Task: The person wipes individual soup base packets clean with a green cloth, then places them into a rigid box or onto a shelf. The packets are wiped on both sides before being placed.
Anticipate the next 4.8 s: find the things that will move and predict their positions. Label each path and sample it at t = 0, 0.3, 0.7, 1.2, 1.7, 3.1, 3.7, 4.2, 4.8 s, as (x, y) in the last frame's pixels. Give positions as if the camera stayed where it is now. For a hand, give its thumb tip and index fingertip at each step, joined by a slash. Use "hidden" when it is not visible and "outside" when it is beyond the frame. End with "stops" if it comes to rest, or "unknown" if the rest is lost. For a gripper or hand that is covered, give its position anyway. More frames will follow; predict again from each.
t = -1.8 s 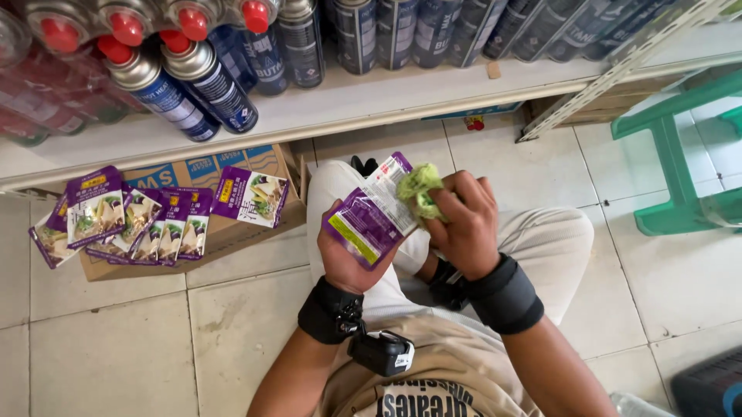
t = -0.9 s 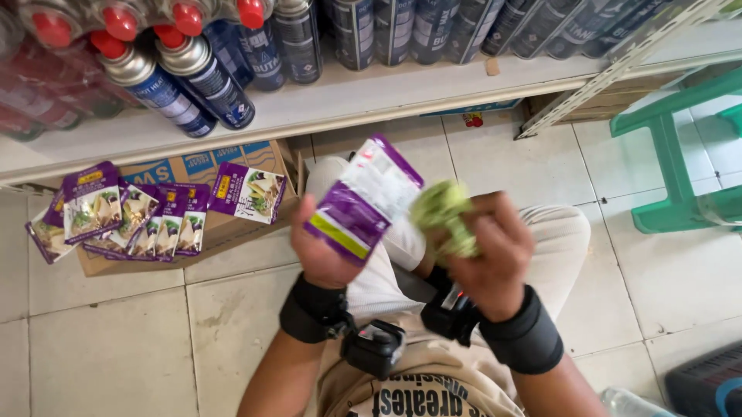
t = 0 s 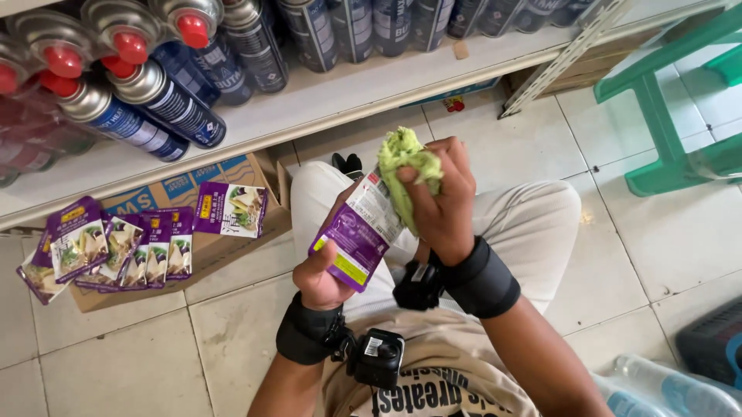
green cloth: (406, 169) (440, 190) (370, 262) (385, 197) (369, 209) (331, 248) (360, 202) (384, 139) hidden
purple soup base packet: (362, 227) (381, 214) (380, 205) (389, 223) (382, 226) (383, 192) (356, 213) (343, 182) outside
left hand: (307, 243)/(360, 186) (349, 198)/(372, 179) (328, 192)/(397, 183) (340, 201)/(384, 193) (333, 205)/(371, 197) (318, 199)/(368, 206) (296, 212)/(356, 184) (340, 206)/(342, 185) outside
right hand: (401, 174)/(411, 168) (417, 209)/(434, 164) (403, 270)/(379, 246) (396, 223)/(388, 193) (379, 227)/(370, 204) (340, 278)/(325, 243) (368, 226)/(357, 200) (403, 170)/(384, 113) unknown

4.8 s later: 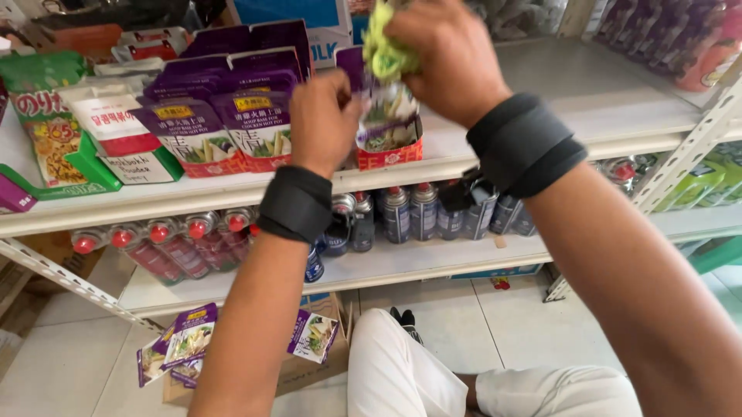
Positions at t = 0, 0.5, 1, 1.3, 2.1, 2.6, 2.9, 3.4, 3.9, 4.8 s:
green cloth: (385, 46) (422, 71) (514, 336) (507, 358) (405, 336) (382, 333) (407, 367) (433, 320) (432, 318) (408, 364)
purple soup base packet: (383, 102) (386, 106) (391, 100) (386, 94) hidden hidden (377, 138) stops
purple soup base packet: (312, 336) (312, 336) (312, 336) (312, 336) (303, 340) (358, 359) (387, 375) (419, 377) (416, 384) (434, 344)
left hand: (364, 102)/(349, 105) (414, 186)/(407, 150) (431, 166)/(403, 148) (406, 131)/(397, 131) (328, 368)/(301, 335) (352, 371)/(355, 346) (383, 392)/(393, 343) (391, 366)/(421, 336) (376, 373)/(415, 349) (376, 348)/(416, 334)
right hand: (405, 65)/(397, 39) (432, 113)/(427, 82) (506, 318)/(513, 315) (501, 342)/(504, 338) (404, 331)/(403, 318) (384, 343)/(381, 313) (407, 376)/(415, 363) (451, 348)/(438, 324) (443, 340)/(436, 322) (421, 368)/(418, 350)

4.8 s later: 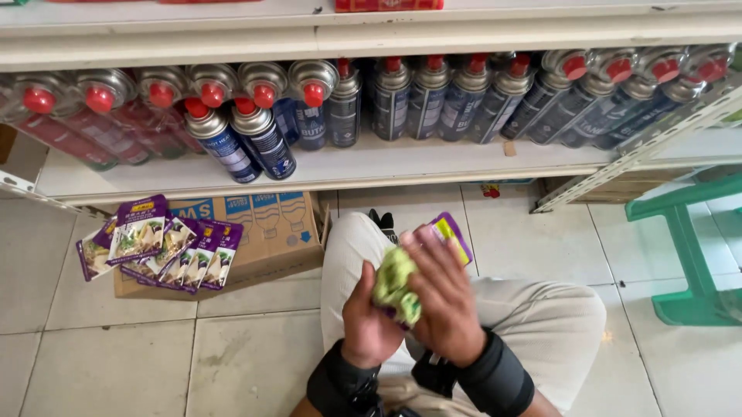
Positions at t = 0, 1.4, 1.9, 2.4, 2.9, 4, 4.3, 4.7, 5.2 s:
green cloth: (397, 286) (483, 296) (450, 315) (423, 248) (415, 238) (438, 233) (364, 324) (398, 263) (375, 282)
purple soup base packet: (427, 262) (446, 285) (406, 281) (393, 291) (400, 312) (403, 303) (417, 274) (381, 302) (384, 283)
left hand: (359, 262)/(408, 250) (450, 344)/(453, 271) (378, 280)/(420, 264) (361, 258)/(405, 253) (359, 268)/(416, 271) (350, 269)/(416, 263) (347, 258)/(417, 253) (331, 258)/(392, 236) (326, 263)/(391, 245)
right hand: (411, 291)/(411, 272) (466, 284)/(462, 266) (463, 326)/(461, 295) (423, 272)/(424, 242) (436, 265)/(432, 235) (453, 239)/(444, 210) (398, 314)/(393, 304) (418, 278)/(407, 250) (399, 301)/(397, 296)

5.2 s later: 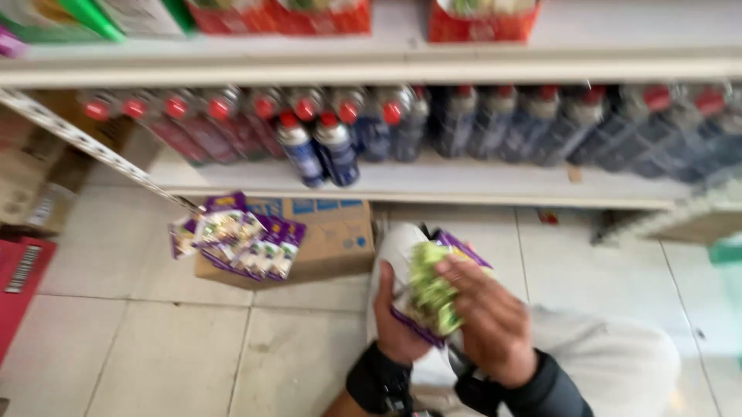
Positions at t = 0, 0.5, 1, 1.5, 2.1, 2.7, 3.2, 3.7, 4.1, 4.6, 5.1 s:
green cloth: (432, 287) (449, 250) (513, 249) outside outside (595, 228) (540, 283) (537, 287) (539, 284) (560, 308) (579, 314)
purple soup base packet: (438, 292) (430, 304) (449, 285) outside outside outside outside outside hidden hidden hidden
purple soup base packet: (223, 219) (223, 219) (223, 219) (223, 219) (223, 219) (223, 219) (223, 219) (223, 219) (223, 219) (215, 216) (255, 251)
left hand: (384, 267)/(446, 257) (399, 302)/(444, 274) (425, 288)/(459, 236) outside outside (498, 57)/(510, 11) outside outside (295, 241)/(284, 243) (225, 222)/(187, 213) (256, 257)/(253, 241)
right hand: (454, 307)/(453, 302) (475, 277)/(470, 250) (529, 259)/(531, 209) outside outside (570, 235)/(593, 214) (524, 284)/(531, 273) (525, 285)/(529, 280) (549, 280)/(536, 269) (564, 317)/(563, 287) (579, 324)/(574, 296)

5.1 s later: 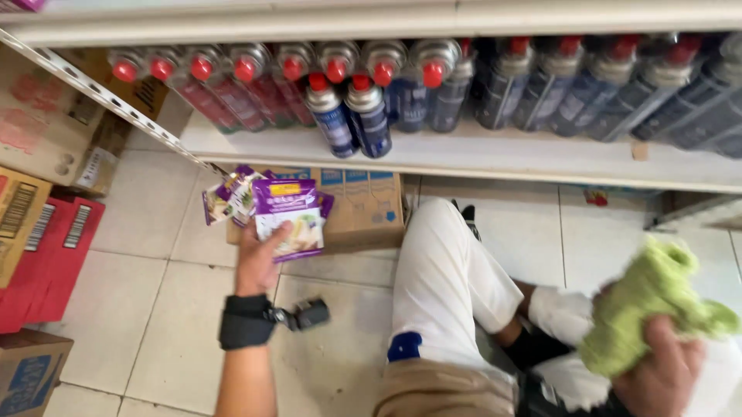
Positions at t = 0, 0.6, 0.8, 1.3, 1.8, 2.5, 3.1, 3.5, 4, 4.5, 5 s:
green cloth: (649, 307) (530, 234) (507, 272) (525, 233) (507, 290) (517, 276) (456, 312) (481, 274) (463, 280) (487, 285) (482, 288)
purple soup base packet: (289, 219) (498, 282) (485, 268) (486, 289) (472, 308) (484, 301) (498, 267) (482, 262) (491, 255) (484, 254) (490, 258)
left hand: (290, 225)/(286, 208) (445, 248)/(502, 257) (427, 242)/(496, 248) (439, 251)/(501, 265) (436, 252)/(499, 278) (440, 249)/(507, 278) (442, 241)/(497, 262) (437, 236)/(497, 248) (423, 232)/(486, 239) (416, 230)/(483, 228) (432, 254)/(481, 253)
right hand: (649, 318)/(645, 286) (531, 278)/(534, 245) (513, 302)/(522, 276) (509, 274)/(531, 240) (494, 373)/(498, 269) (501, 301)/(520, 291) (456, 317)/(473, 301) (466, 276)/(490, 265) (452, 285)/(472, 271) (475, 283)/(498, 275) (470, 287)/(494, 276)

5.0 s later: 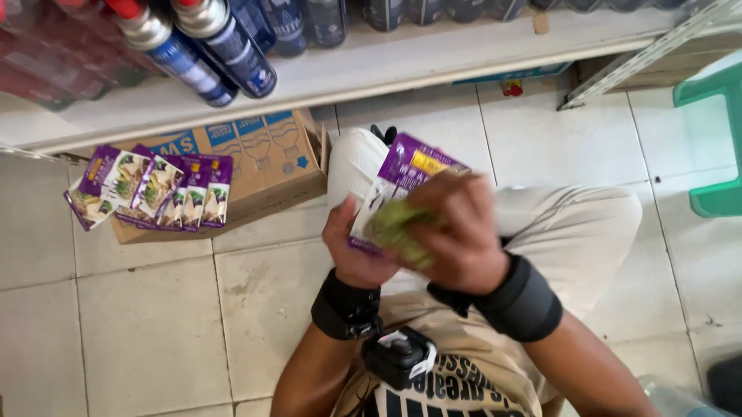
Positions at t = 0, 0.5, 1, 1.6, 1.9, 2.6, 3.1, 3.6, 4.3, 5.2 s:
green cloth: (400, 229) (483, 168) (476, 212) (503, 196) (378, 264) (402, 171) (407, 168) (406, 197) (436, 168) (435, 154)
purple soup base packet: (406, 191) (398, 218) (413, 211) (399, 203) (422, 189) (405, 219) (396, 198) (392, 188) (390, 205) (375, 183)
left hand: (347, 202)/(400, 184) (369, 236)/(399, 187) (397, 213)/(372, 160) (409, 234)/(415, 157) (360, 177)/(425, 161) (349, 184)/(408, 177) (336, 180)/(407, 166) (337, 171)/(403, 150) (339, 185)/(397, 164) (314, 190)/(375, 157)
right hand: (388, 231)/(409, 212) (468, 156)/(481, 140) (455, 194)/(457, 191) (470, 203)/(481, 176) (396, 277)/(383, 256) (394, 191)/(400, 166) (395, 193)/(402, 169) (396, 214)/(399, 194) (407, 180)/(426, 167) (412, 163)/(433, 150)

